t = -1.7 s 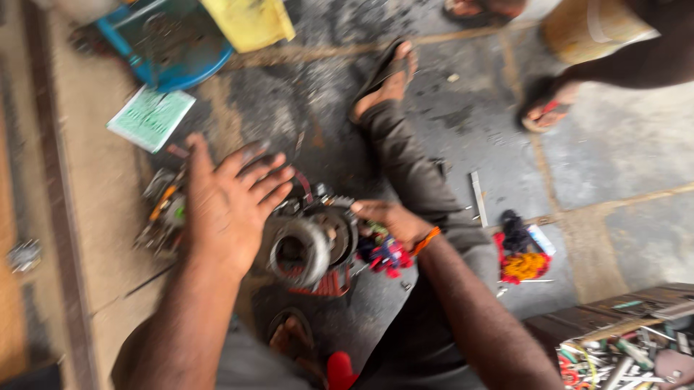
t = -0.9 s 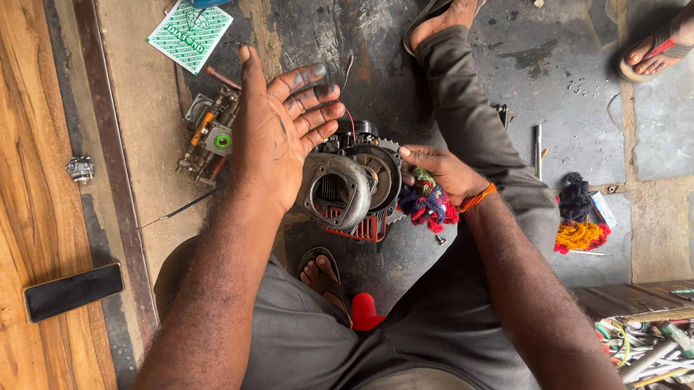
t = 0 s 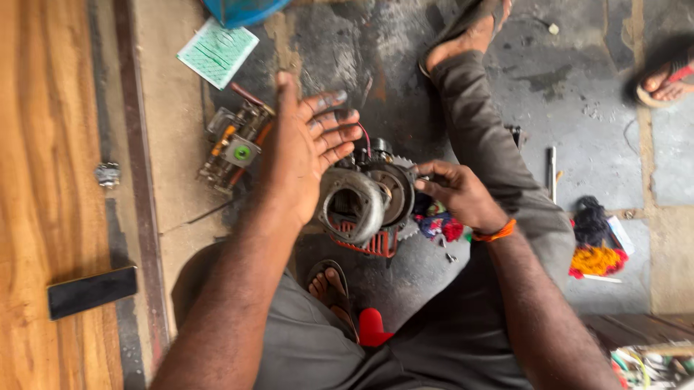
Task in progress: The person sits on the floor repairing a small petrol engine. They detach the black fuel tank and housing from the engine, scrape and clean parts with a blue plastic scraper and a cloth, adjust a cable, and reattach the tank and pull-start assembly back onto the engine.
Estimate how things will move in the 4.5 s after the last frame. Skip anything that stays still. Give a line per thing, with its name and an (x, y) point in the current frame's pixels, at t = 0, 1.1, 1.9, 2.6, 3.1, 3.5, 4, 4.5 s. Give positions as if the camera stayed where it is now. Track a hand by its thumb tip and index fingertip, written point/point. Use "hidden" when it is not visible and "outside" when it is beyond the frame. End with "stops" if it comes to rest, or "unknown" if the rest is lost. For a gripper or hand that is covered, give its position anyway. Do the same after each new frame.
left hand: (280, 78)/(343, 101) (388, 108)/(387, 120) (391, 112)/(386, 122) (396, 113)/(386, 121) stops

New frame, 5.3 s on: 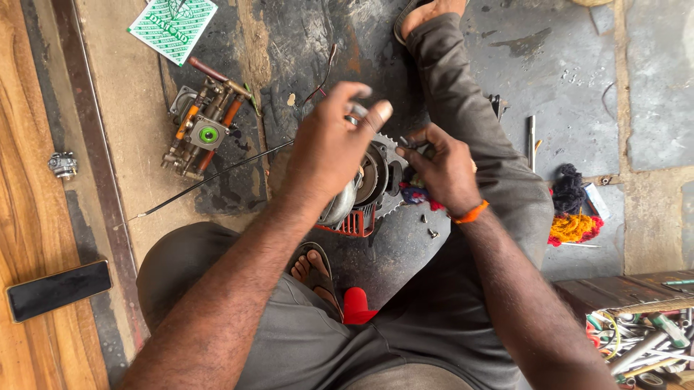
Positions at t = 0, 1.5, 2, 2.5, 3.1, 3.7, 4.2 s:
grey metal engine housing: (339, 202) (339, 202) (339, 202) (339, 202) (339, 202) (339, 202) (326, 173)
multicoloured yarn cleaning rag: (420, 194) (477, 232) (462, 232) (334, 319) (336, 294) (437, 236) (353, 213)
left hand: (389, 110)/(370, 96) (216, 275)/(211, 275) (187, 280)/(192, 285) (287, 271)/(332, 245) (332, 267)/(354, 263) (312, 257)/(334, 248) (310, 144)/(295, 151)
right hand: (399, 154)/(410, 147) (468, 187)/(453, 188) (491, 199)/(468, 194) (364, 325)/(367, 261) (344, 338)/(346, 320) (421, 210)/(425, 226) (321, 208)/(345, 157)

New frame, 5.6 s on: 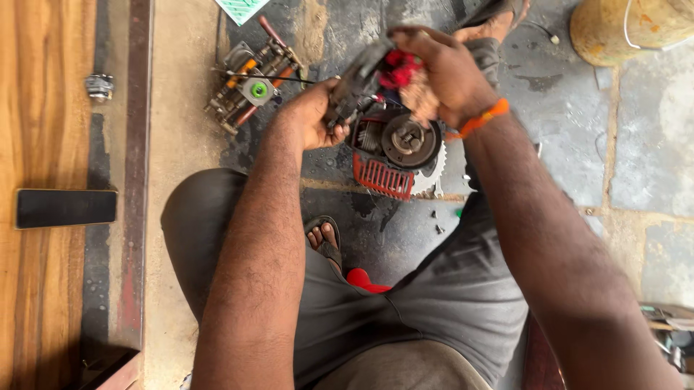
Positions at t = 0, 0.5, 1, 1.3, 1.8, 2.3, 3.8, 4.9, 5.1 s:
grey metal engine housing: (358, 87) (367, 89) (366, 89) (363, 85) (359, 87) (348, 84) (358, 91) (370, 96) (371, 95)
multicoloured yarn cleaning rag: (408, 81) (463, 196) (398, 233) stops
right hand: (405, 41)/(388, 36) (466, 164)/(468, 168) (406, 159)/(408, 147) (401, 78)/(407, 69) (402, 52)/(395, 51) (388, 48)/(372, 29) (371, 106)/(368, 98) (395, 100)/(391, 94) (393, 111)/(392, 105)

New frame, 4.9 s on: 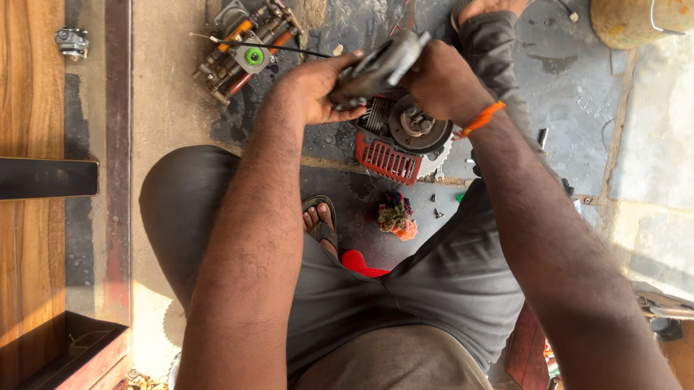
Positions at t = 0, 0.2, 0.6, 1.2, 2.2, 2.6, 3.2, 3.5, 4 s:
small petrol engine with red shroud: (402, 132) (402, 132) (402, 132) (402, 132) (402, 132) (408, 134) (447, 134) stops
grey metal engine housing: (378, 70) (379, 69) (380, 70) (393, 98) (392, 102) (416, 97) (485, 97) stops
left hand: (359, 51)/(360, 78) (358, 49)/(362, 79) (360, 51)/(361, 76) (388, 59)/(379, 75) (354, 53)/(359, 95) (374, 55)/(377, 83) (465, 116)/(410, 77) (469, 128)/(409, 93) (460, 97)/(444, 67)
right hand: (406, 76)/(401, 69) (402, 88)/(401, 82) (401, 89)/(401, 74) (392, 148)/(388, 48) (399, 150)/(384, 62) (423, 147)/(439, 58) (480, 133)/(484, 77) (481, 138)/(478, 78) (493, 127)/(478, 78)

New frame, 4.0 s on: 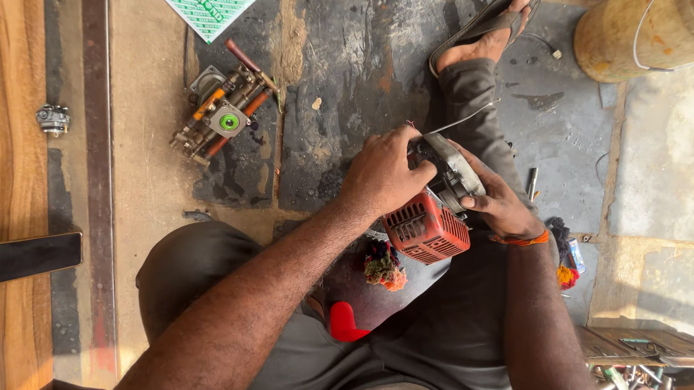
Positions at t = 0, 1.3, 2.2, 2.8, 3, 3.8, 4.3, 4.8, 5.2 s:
small petrol engine with red shroud: (421, 206) (415, 214) (417, 212) (419, 210) (418, 209) (423, 211) (427, 209) (434, 195) (413, 201)
grey metal engine housing: (454, 170) (444, 173) (444, 174) (445, 172) (447, 172) (446, 170) (446, 167) (455, 156) (437, 165)
left hand: (429, 170)/(413, 137) (402, 156)/(405, 145) (409, 147)/(407, 140) (418, 162)/(407, 139) (417, 160)/(407, 140) (408, 146)/(406, 136) (410, 154)/(402, 138) (419, 156)/(407, 154) (417, 180)/(374, 181)

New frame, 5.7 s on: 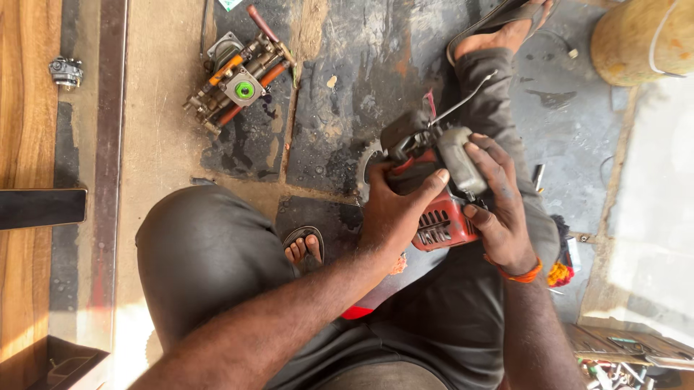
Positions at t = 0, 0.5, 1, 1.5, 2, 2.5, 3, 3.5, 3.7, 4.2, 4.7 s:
small petrol engine with red shroud: (423, 186) (395, 170) (412, 204) (413, 200) (414, 205) (417, 207) (412, 206) (413, 205) stops
grey metal engine housing: (461, 161) (441, 173) (455, 198) (435, 158) (439, 175) (439, 172) (435, 169) (436, 167) (437, 166) (442, 164) (446, 167)
left hand: (442, 175)/(401, 164) (432, 206)/(384, 169) (440, 260)/(388, 220) (449, 239)/(457, 165) (433, 235)/(432, 171) (437, 235)/(431, 174) (431, 235)/(424, 172) (432, 233)/(431, 169) (431, 234)/(433, 170) (431, 232)/(434, 168) (437, 240)/(441, 176)
right hand: (467, 211)/(470, 146) (468, 189)/(450, 144) (458, 208)/(459, 177) (453, 201)/(449, 170) (454, 217)/(456, 210) (447, 216)/(435, 214) (441, 219)/(451, 196) (437, 216)/(442, 199) (440, 216)/(439, 200) (443, 224)/(443, 200) (449, 227)/(445, 208)

